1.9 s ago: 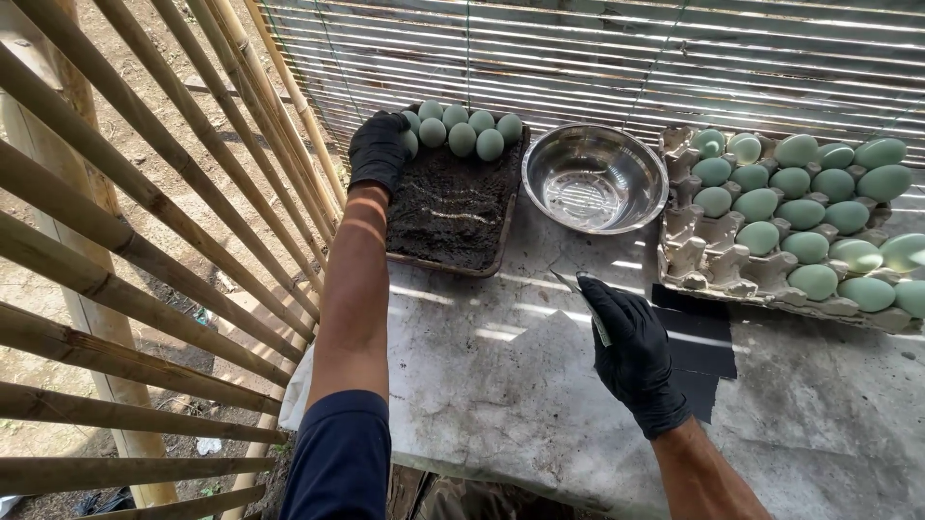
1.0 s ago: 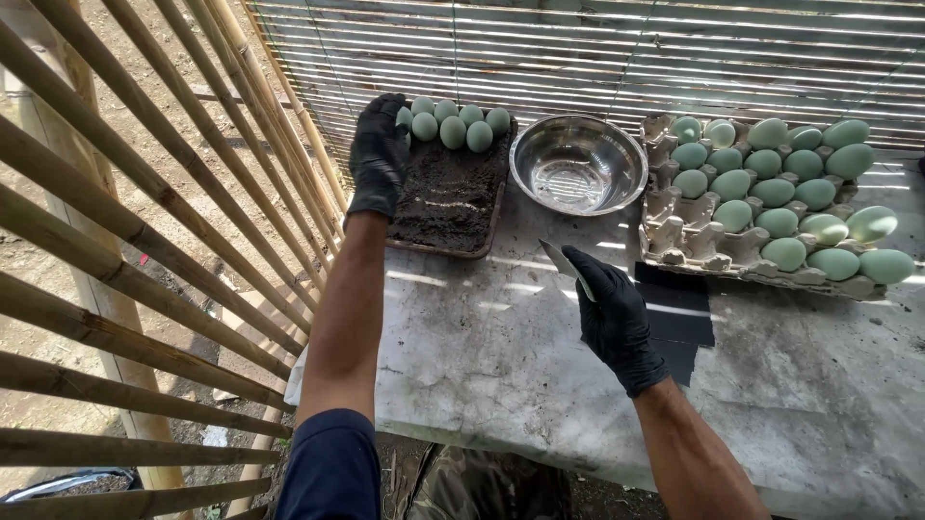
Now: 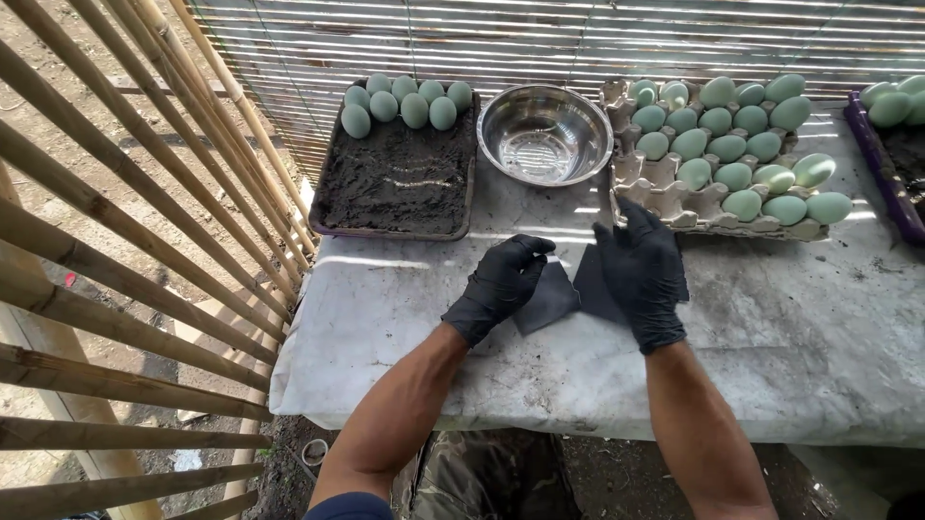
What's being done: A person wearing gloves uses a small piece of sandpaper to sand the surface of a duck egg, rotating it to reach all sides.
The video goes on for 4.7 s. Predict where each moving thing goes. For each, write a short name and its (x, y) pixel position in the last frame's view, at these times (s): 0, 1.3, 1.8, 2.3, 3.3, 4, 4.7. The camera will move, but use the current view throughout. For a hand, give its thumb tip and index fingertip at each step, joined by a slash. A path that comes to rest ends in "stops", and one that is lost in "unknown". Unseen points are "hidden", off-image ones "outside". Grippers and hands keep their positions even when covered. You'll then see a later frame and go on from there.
pale green duck egg: (814, 169) hidden (549, 234) (505, 218) (487, 209) (493, 210) (513, 229)
small piece of sandpaper: (549, 300) (549, 300) (549, 300) (549, 300) (556, 256) (580, 229) (574, 230)
left hand: (545, 257)/(554, 245) (553, 248)/(558, 234) (520, 225)/(544, 223) (497, 203)/(513, 211) (479, 192)/(493, 205) (492, 199)/(489, 194) (499, 223)/(515, 215)

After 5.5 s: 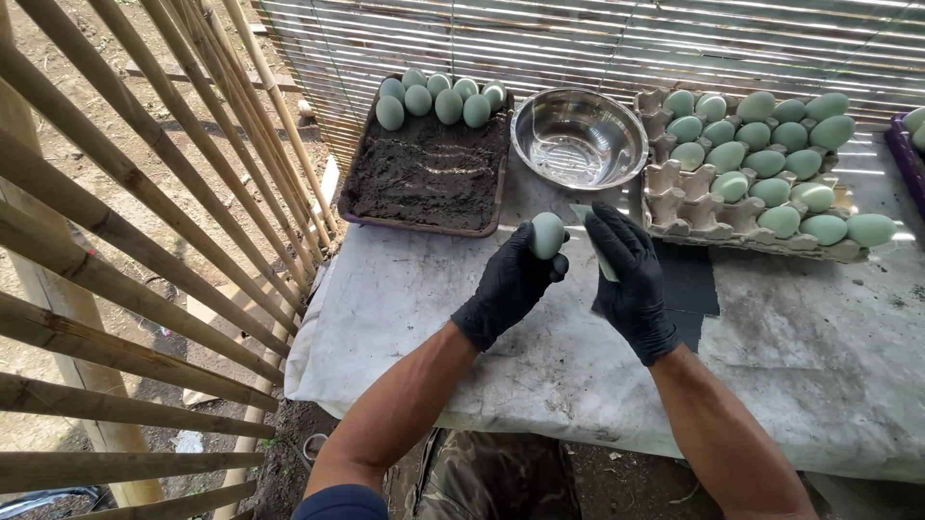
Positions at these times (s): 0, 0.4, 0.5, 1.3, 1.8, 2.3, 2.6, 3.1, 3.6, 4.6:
pale green duck egg: (545, 235) (545, 237) (544, 237) (540, 234) (537, 227) (536, 223) (526, 217) (524, 216) (553, 232) (565, 237)
small piece of sandpaper: (596, 241) (574, 248) (589, 240) (583, 243) (572, 267) (583, 243) (566, 253) (561, 263) (606, 236) (605, 234)
left hand: (534, 219)/(560, 223) (547, 222)/(560, 229) (540, 220)/(553, 225) (525, 220)/(545, 230) (524, 202)/(544, 213) (523, 207)/(540, 219) (513, 203)/(531, 210) (512, 206)/(524, 205) (563, 244)/(545, 211) (564, 246)/(562, 220)
right hand: (599, 245)/(586, 218) (582, 263)/(556, 233) (597, 262)/(572, 223) (574, 257)/(555, 228) (570, 275)/(541, 253) (576, 259)/(566, 233) (570, 270)/(544, 242) (571, 281)/(547, 251) (599, 242)/(597, 216) (597, 245)/(591, 209)

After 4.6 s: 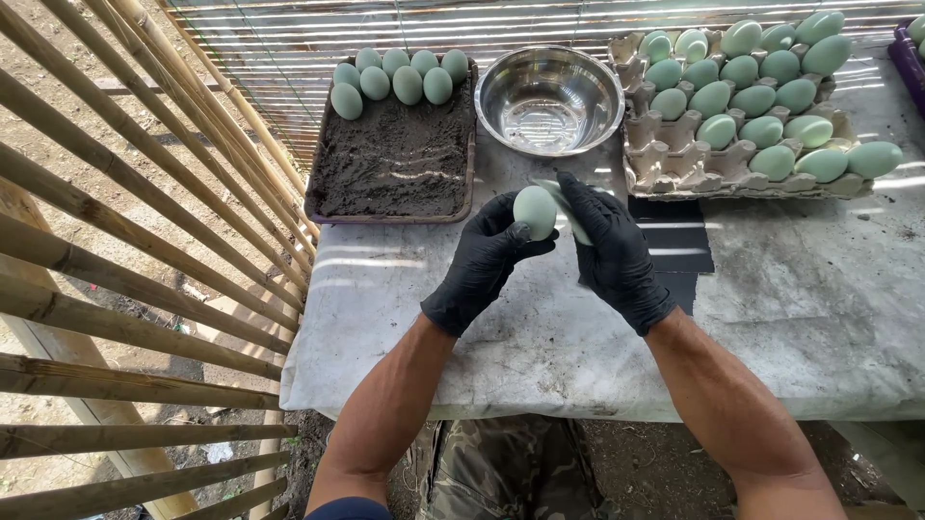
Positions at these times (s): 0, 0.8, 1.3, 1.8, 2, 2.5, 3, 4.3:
small piece of sandpaper: (565, 209) (538, 228) (534, 218) (558, 200) (540, 218) (548, 207) (557, 200) (555, 200)
left hand: (533, 223)/(531, 195) (527, 216)/(525, 197) (515, 204)/(522, 187) (519, 207)/(526, 184) (523, 205)/(523, 182) (540, 220)/(522, 182) (540, 226)/(521, 183) (522, 206)/(518, 180)
right hand: (569, 217)/(559, 179) (544, 250)/(534, 198) (538, 240)/(526, 200) (566, 225)/(549, 180) (549, 242)/(524, 204) (555, 229)/(537, 191) (565, 221)/(546, 181) (564, 226)/(542, 183)

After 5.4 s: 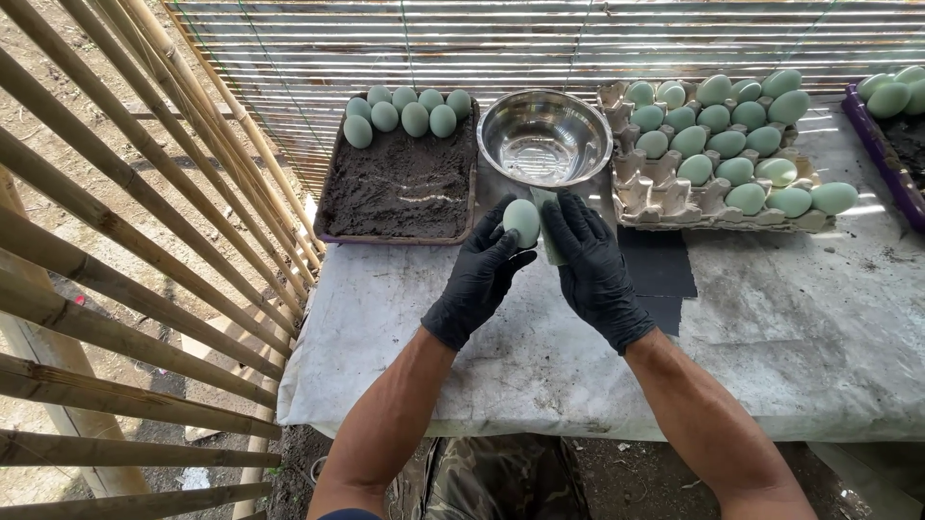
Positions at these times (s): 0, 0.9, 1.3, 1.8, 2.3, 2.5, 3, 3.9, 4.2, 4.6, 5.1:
small piece of sandpaper: (549, 224) (547, 227) (561, 220) (557, 224) (548, 237) (539, 242) (551, 230) (548, 229) (525, 247) stops
right hand: (552, 247)/(538, 211) (551, 250)/(536, 211) (563, 247)/(549, 209) (563, 252)/(549, 209) (543, 262)/(527, 229) (545, 262)/(519, 232) (562, 258)/(534, 219) (559, 256)/(531, 219) (537, 270)/(504, 243) stops

